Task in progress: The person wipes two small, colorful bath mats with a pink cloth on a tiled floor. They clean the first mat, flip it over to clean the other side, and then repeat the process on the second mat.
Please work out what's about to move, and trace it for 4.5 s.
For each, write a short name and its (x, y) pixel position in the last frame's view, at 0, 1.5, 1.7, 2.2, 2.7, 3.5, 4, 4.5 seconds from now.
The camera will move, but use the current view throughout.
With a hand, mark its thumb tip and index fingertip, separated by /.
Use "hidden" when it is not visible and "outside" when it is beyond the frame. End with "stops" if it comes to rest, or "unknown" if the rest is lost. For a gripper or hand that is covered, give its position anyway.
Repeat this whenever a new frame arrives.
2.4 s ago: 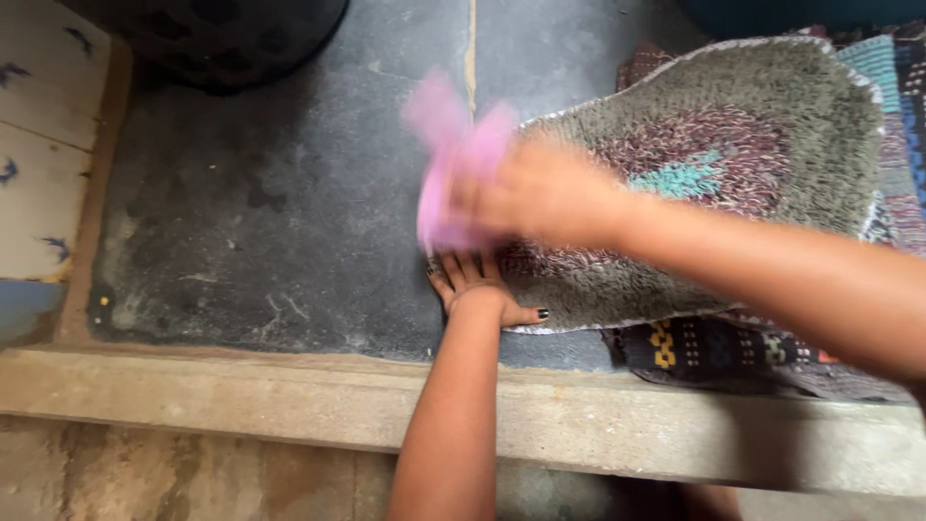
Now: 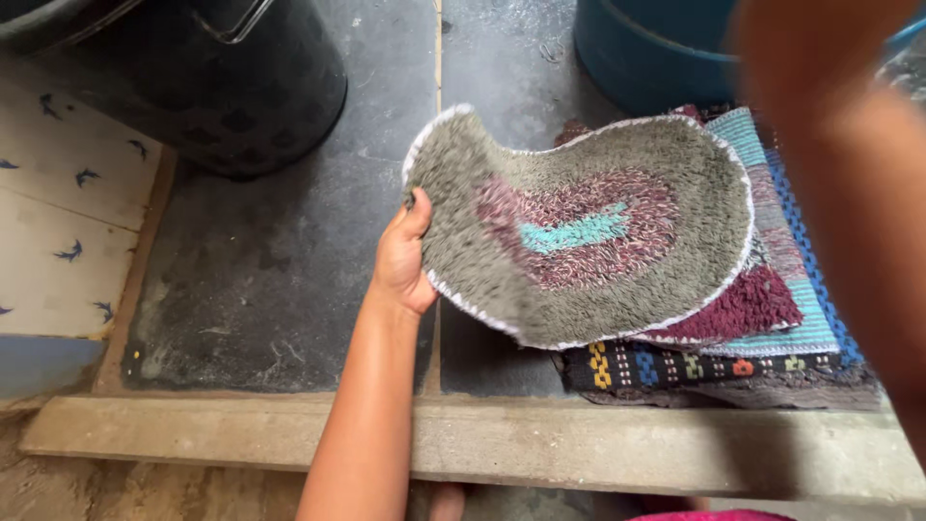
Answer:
pink cloth: hidden (595, 37) (522, 127) (544, 211) (584, 187) (487, 222) (510, 193) (550, 88)
grey oval mat with turquoise stripe: (572, 232) (561, 237) (556, 235) (530, 221) (510, 257) (495, 299) (516, 309) (505, 283)
left hand: (420, 187)/(454, 172) (419, 170)/(454, 164) (408, 163)/(443, 156) (402, 148)/(440, 138) (399, 179)/(423, 154) (446, 174)/(468, 167) (408, 167)/(443, 151) (417, 175)/(456, 164)
right hand: (656, 53)/(651, 48) (652, 40)/(616, 0) (566, 174)/(513, 152) (595, 221)/(602, 225) (579, 162)/(551, 145) (546, 247)/(520, 220) (540, 204)/(514, 200) (575, 165)/(559, 157)

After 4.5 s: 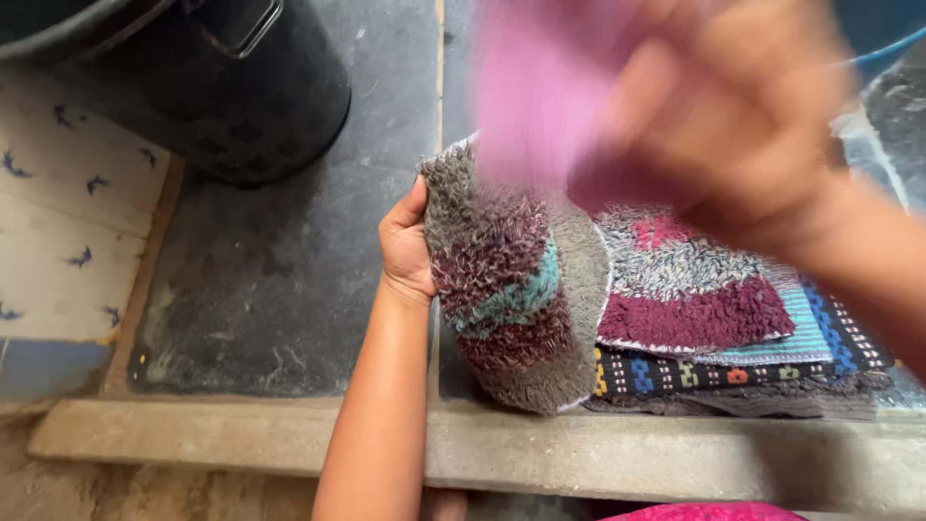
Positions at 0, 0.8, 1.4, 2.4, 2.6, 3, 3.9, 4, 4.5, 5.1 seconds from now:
pink cloth: (557, 94) (609, 239) (701, 76) (578, 164) (549, 203) (548, 254) (579, 307) (569, 317) (766, 200) (589, 241)
grey oval mat with turquoise stripe: (509, 289) (499, 328) (493, 289) (451, 248) (445, 269) (429, 315) (491, 254) (495, 250) (429, 256) (459, 289)
left hand: (420, 179)/(460, 169) (426, 210)/(459, 201) (510, 206)/(522, 200) (350, 133)/(396, 115) (373, 149)/(421, 134) (374, 222)/(403, 172) (384, 208)/(406, 179) (394, 196)/(413, 170) (378, 158)/(396, 120) (397, 176)/(452, 176)
right hand: (582, 173)/(566, 166) (602, 238)/(583, 236) (673, 89)/(697, 11) (604, 145)/(554, 123) (548, 197)/(538, 202) (526, 250)/(516, 243) (567, 259)/(562, 251) (585, 277)/(561, 237) (735, 219)/(768, 207) (598, 253)/(592, 225)

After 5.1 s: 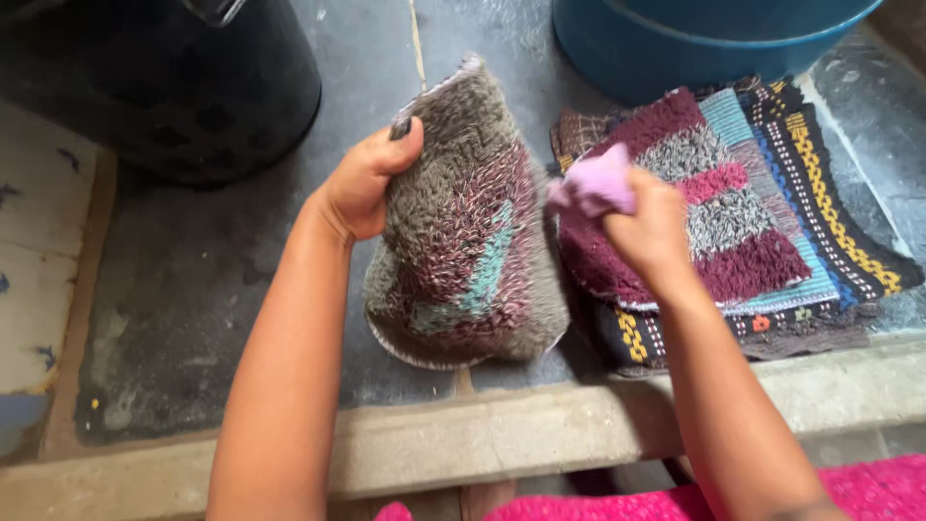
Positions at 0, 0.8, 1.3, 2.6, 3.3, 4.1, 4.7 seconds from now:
pink cloth: (593, 188) (590, 213) (680, 182) (426, 254) (438, 186) (395, 268) (401, 290)
grey oval mat with turquoise stripe: (466, 253) (464, 247) (514, 206) (506, 230) stops
left hand: (422, 121)/(468, 127) (425, 83)/(468, 94) (449, 225)/(444, 171) (434, 345)/(419, 290) (413, 330)/(401, 297) (413, 331)/(399, 291) (405, 327)/(392, 296)
right hand: (602, 199)/(595, 173) (584, 155)/(569, 116) (692, 184)/(706, 132) (458, 287)/(432, 267) (481, 206)/(484, 197) (439, 289)/(409, 272) (453, 301)/(433, 297)

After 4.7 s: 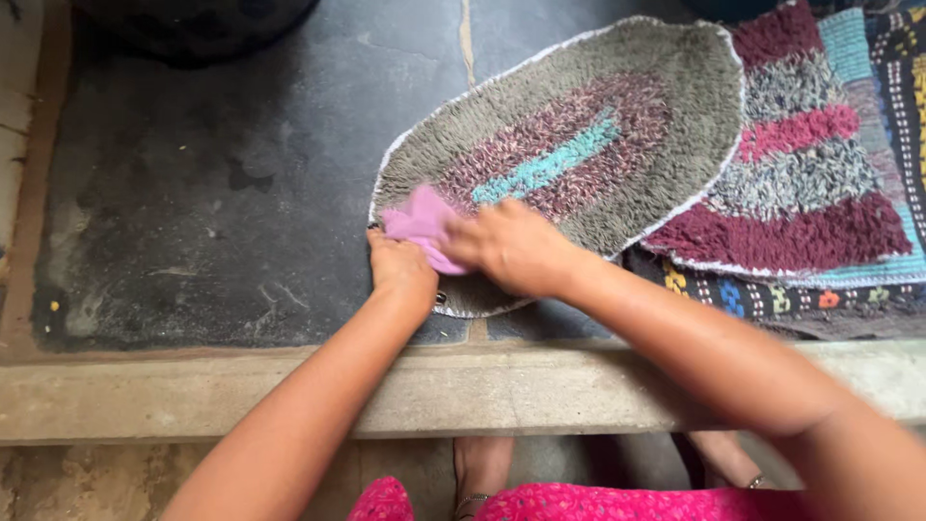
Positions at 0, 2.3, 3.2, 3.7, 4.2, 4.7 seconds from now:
pink cloth: (425, 227) (802, 13) (743, 25) (555, 150) (489, 222) (425, 157)
left hand: (418, 265)/(406, 229) (530, 312)/(514, 224) (531, 313)/(519, 230) (503, 295)/(477, 213) (507, 295)/(490, 220) (461, 299)/(436, 211)
right hand: (484, 249)/(461, 241) (842, 48)/(796, 17) (754, 52)/(787, 44) (592, 159)/(602, 173) (529, 216)/(534, 221) (485, 204)/(459, 189)

